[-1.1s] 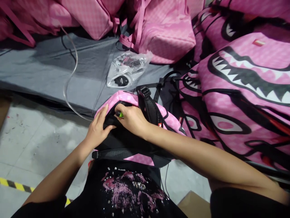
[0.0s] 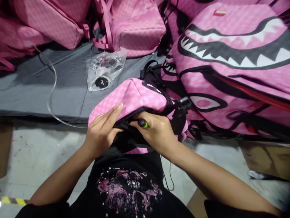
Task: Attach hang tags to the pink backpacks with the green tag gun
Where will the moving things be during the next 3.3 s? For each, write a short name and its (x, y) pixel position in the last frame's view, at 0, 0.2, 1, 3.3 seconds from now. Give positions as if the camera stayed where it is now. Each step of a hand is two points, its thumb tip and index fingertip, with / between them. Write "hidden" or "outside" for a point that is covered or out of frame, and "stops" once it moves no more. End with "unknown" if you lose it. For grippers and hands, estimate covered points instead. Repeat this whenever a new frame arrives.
small green and black tag tool: (144, 124) (137, 119) hidden hidden
left hand: (117, 125)/(121, 107) (118, 124)/(123, 106) (117, 119)/(117, 96) (199, 30)/(199, 22)
right hand: (131, 121)/(132, 124) (128, 118)/(130, 120) (130, 114)/(128, 115) unknown

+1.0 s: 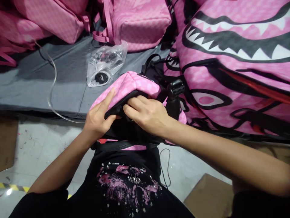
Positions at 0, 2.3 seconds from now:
left hand: (114, 113)/(112, 88) (207, 7)/outside

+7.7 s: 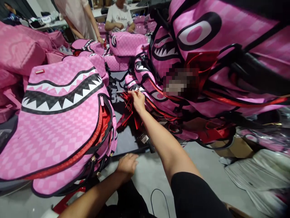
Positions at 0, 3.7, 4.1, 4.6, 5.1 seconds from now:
bundle of red hang tags: (131, 112) hidden (9, 166) (39, 134) (54, 134)

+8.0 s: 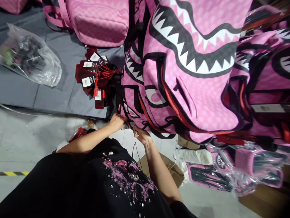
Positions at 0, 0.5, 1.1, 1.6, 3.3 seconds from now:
left hand: (126, 122)/(127, 122) (125, 122)/(127, 123) (130, 126)/(131, 126) (131, 126)/(131, 127) (150, 137)/(149, 132)
right hand: (133, 127)/(135, 127) (131, 125)/(133, 126) (132, 123)/(134, 126) (132, 123)/(133, 126) (139, 120)/(139, 120)

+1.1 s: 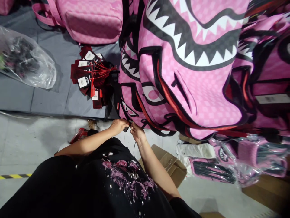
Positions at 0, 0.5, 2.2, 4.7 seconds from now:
left hand: (129, 124)/(130, 124) (130, 125)/(130, 125) (151, 134)/(149, 130) (122, 106)/(120, 102)
right hand: (132, 121)/(133, 124) (131, 122)/(133, 124) (138, 118)/(138, 118) (134, 120)/(135, 122)

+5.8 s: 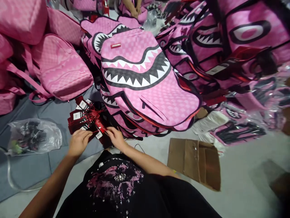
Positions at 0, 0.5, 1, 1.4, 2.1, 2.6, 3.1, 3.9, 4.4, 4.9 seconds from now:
single red hang tag: (101, 128) (129, 136) (142, 140) (141, 142) (149, 141) (148, 143) (145, 141) stops
left hand: (90, 134)/(93, 135) (127, 138)/(129, 137) (137, 139)/(142, 138) (140, 149)/(147, 139) (135, 139)/(145, 140) (147, 142)/(146, 140) (146, 144)/(142, 144) (144, 142)/(142, 144) stops
right hand: (108, 131)/(106, 129) (143, 132)/(144, 135) (151, 136)/(148, 137) (159, 142)/(158, 146) (154, 151)/(152, 150) (153, 141)/(148, 140) (146, 140)/(146, 141) (148, 141)/(147, 141) (147, 141)/(147, 141) (145, 141)/(146, 141)

